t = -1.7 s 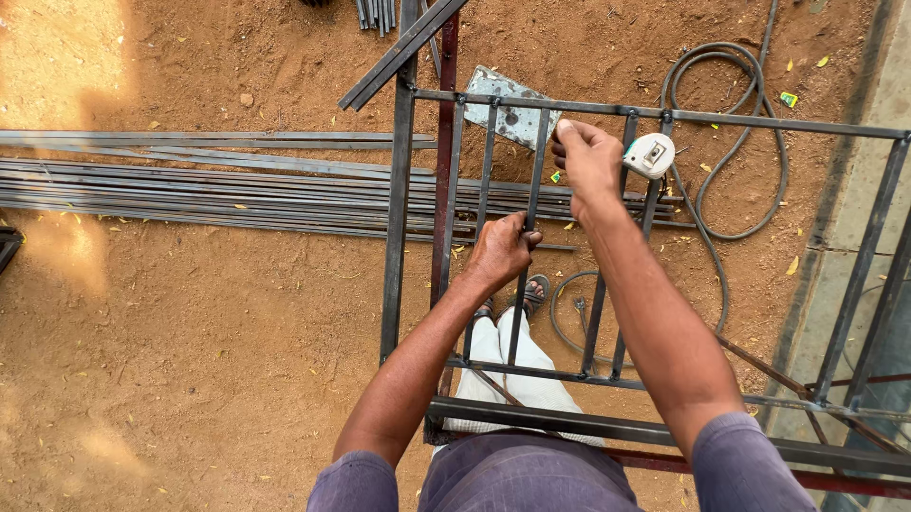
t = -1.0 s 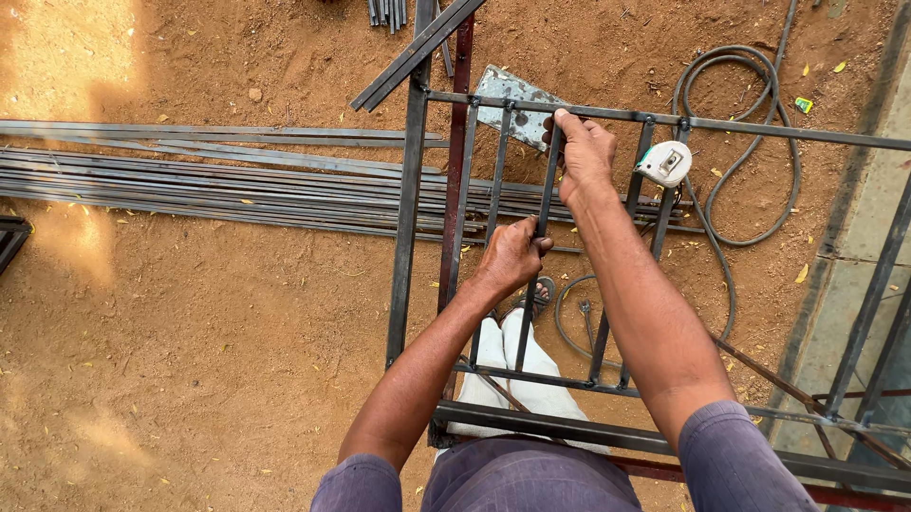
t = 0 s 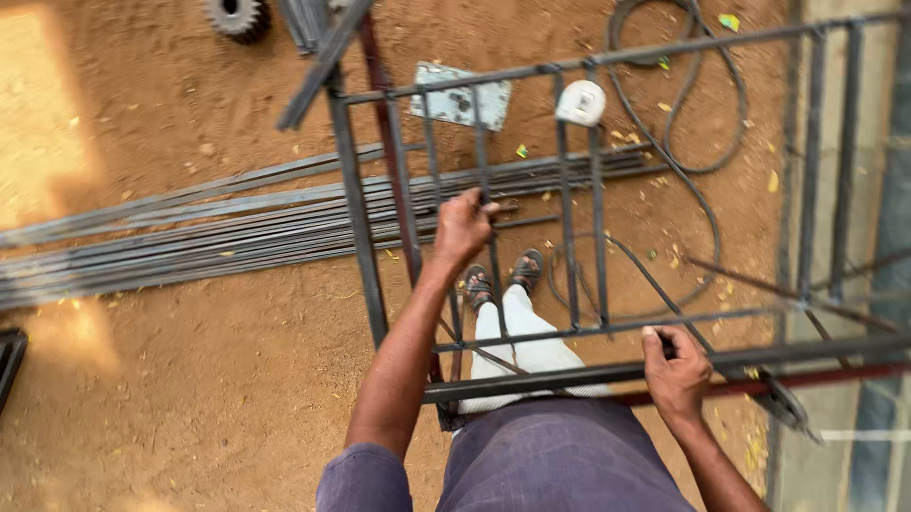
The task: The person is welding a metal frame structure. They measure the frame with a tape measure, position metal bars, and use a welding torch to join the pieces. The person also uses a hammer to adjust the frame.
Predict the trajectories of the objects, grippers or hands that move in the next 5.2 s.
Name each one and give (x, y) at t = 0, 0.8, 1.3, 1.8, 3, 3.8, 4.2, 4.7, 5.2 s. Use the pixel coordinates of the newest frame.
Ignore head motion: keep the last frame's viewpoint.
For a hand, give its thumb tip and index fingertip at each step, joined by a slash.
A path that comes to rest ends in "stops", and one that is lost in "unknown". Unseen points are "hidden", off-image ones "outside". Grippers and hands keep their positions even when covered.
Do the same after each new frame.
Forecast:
black welding electrode holder with rod: (784, 405) (777, 384) (809, 408) (628, 254) (544, 227) stops
short square steel bar: (490, 216) (492, 192) (482, 206) (476, 215) stops
right hand: (648, 331)/(655, 331) (783, 353)/(771, 361) (820, 371)/(816, 380) (579, 272)/(651, 192) (517, 251)/(568, 172) (520, 254)/(568, 179) stops

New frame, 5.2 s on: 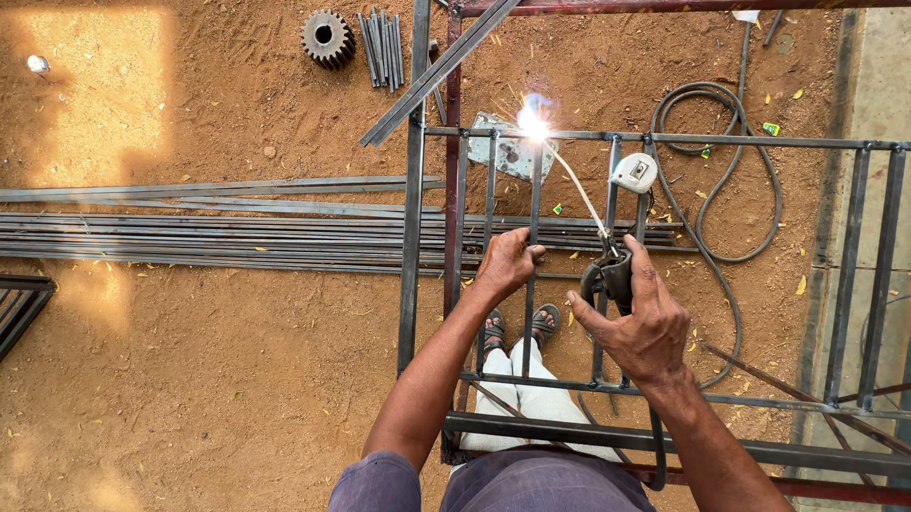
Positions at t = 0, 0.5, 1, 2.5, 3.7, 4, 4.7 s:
white and green tape measure: (635, 172) (635, 172) (635, 172) (635, 172) (635, 172) (643, 142) outside
black welding electrode holder with rod: (612, 276) (611, 279) (662, 291) (772, 476) (752, 467) stops
short square steel bar: (532, 257) (532, 258) (531, 257) (537, 218) (542, 228) (540, 225) (534, 214)
left hand: (541, 245)/(535, 242) (540, 249)/(539, 245) (543, 247)/(536, 246) (549, 214)/(541, 213) (548, 234)/(526, 230) (548, 236)/(529, 232) (541, 215)/(520, 217)
right hand: (573, 299)/(630, 240) (572, 302)/(627, 241) (613, 299)/(682, 247) (772, 443)/(790, 480) (634, 201)/(681, 142) (630, 156)/(634, 119) outside/(731, 467)

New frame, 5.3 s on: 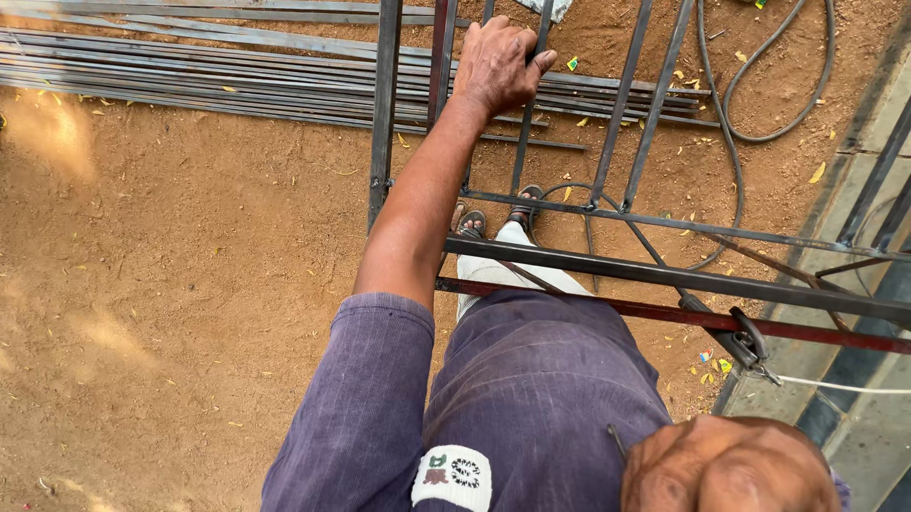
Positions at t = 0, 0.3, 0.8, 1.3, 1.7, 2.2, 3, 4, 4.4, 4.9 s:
white and green tape measure: (734, 276) (722, 266) (708, 254) (676, 180) (670, 181) (669, 182) (668, 183) (662, 183) (623, 205) (652, 214)
left hand: (555, 53)/(527, 61) (557, 50)/(530, 57) (560, 62)/(535, 65) (562, 59)/(540, 56) (558, 55)/(539, 39) (558, 50)/(539, 34) (554, 51)/(537, 40) (553, 50)/(537, 40) stops
right hand: (757, 510)/outside outside (691, 292)/(675, 269) (639, 188)/(648, 183) (636, 187)/(642, 181) (636, 187)/(641, 181) (636, 187)/(640, 180) (629, 192)/(644, 158) (610, 202)/(620, 189) (653, 295)/(648, 308)

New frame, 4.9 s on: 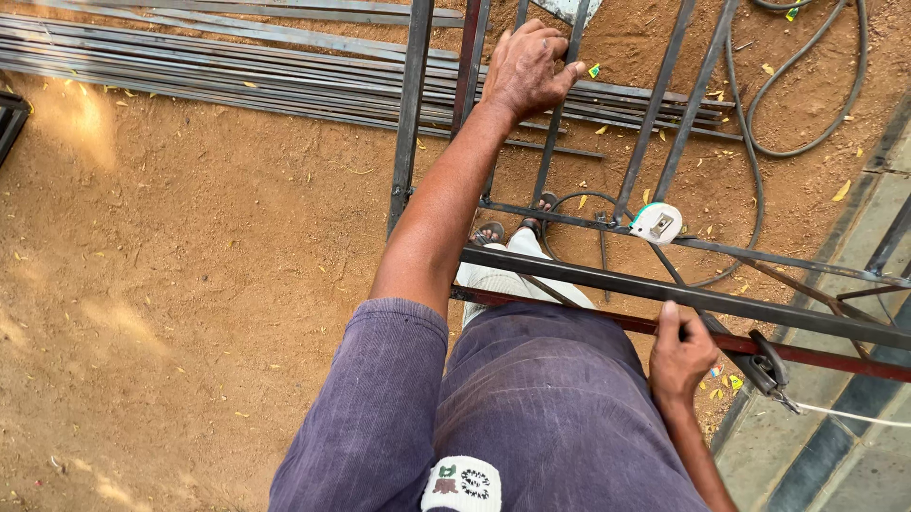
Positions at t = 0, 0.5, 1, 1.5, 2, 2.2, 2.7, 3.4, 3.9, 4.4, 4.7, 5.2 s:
black welding electrode holder with rod: (759, 366) (765, 360) (801, 444) (626, 461) (602, 437) (597, 437) (593, 435) (592, 435) stops
short square steel bar: (567, 71) (574, 73) (582, 84) (590, 77) stops
left hand: (582, 67)/(566, 56) (587, 70)/(569, 66) (596, 71)/(577, 67) (602, 71)/(581, 76) (600, 68)/(581, 72) (600, 69)/(581, 73) (602, 69)/(582, 74) (598, 70)/(576, 75) (597, 71)/(579, 70) (596, 73)/(575, 80) (596, 76)/(576, 84) (600, 75)/(579, 76)
right hand: (670, 310)/(664, 323) (771, 323)/(746, 310) (794, 424)/(821, 441) (567, 455)/(667, 438) (547, 437)/(638, 413) (543, 437)/(634, 411) (539, 432)/(629, 404) (539, 434)/(629, 407) (536, 434)/(628, 404) (536, 433)/(628, 413) (535, 429)/(625, 406) (537, 430)/(627, 402)

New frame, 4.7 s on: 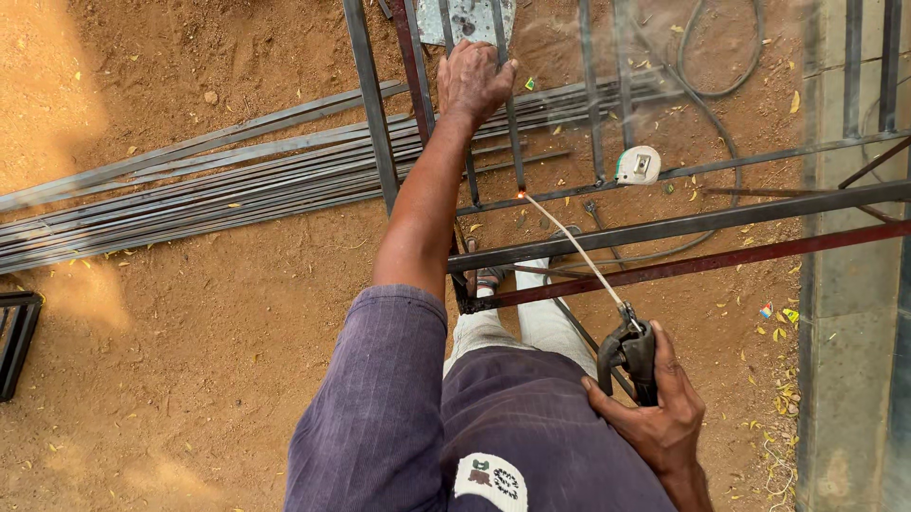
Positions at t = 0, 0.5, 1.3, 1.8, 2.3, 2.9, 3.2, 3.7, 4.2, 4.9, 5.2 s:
white and green tape measure: (638, 165) (638, 165) (638, 165) (638, 165) (638, 165) (638, 165) (638, 165) (638, 165) (637, 167) (664, 225) outside
black welding electrode holder with rod: (631, 358) (635, 361) (841, 395) (909, 424) outside outside outside stops
short square steel bar: (505, 67) (506, 65) (506, 64) (505, 61) (462, 54) (470, 64) (488, 54) (494, 61) (491, 67) (476, 123) (449, 144)
left hand: (513, 64)/(499, 78) (515, 62)/(499, 71) (512, 59)/(500, 70) (512, 57)/(500, 63) (473, 60)/(457, 62) (485, 90)/(469, 93) (507, 86)/(494, 95) (514, 88)/(495, 91) (515, 90)/(495, 86) (464, 95)/(445, 89) (448, 128)/(427, 126)
right hand: (584, 385)/(654, 324) (586, 385)/(655, 322) (737, 374)/(830, 368) (874, 408)/outside (867, 296)/(885, 306) (816, 238)/(846, 234) (791, 255)/(862, 265) (616, 176)/(651, 116) (624, 180)/(646, 141) (684, 183)/(658, 201) outside

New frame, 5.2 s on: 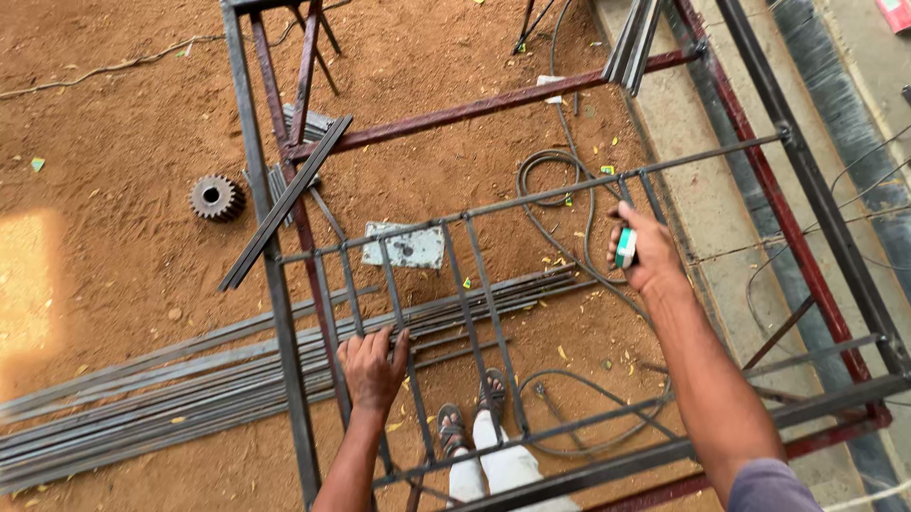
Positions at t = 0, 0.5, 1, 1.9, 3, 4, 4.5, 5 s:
white and green tape measure: (625, 247) (646, 117) (663, 117) (582, 430) hidden hidden hidden hidden
short square steel bar: (406, 348) (406, 339) (395, 355) (432, 320) stops
short square steel bar: (645, 40) (645, 40) (684, 7) (539, 282) (469, 317) (466, 318) stops
left hand: (405, 334)/(387, 331) (411, 349)/(393, 345) (402, 358)/(389, 356) (467, 290)/(454, 282) (474, 295)/(468, 302) (470, 288)/(467, 300) stops
right hand: (623, 206)/(614, 216) (656, 82)/(649, 96) (666, 94)/(656, 102) (558, 373)/(543, 384) (495, 423)/(510, 405) (486, 421)/(504, 410) (485, 422)/(506, 415) (489, 423)/(495, 415)

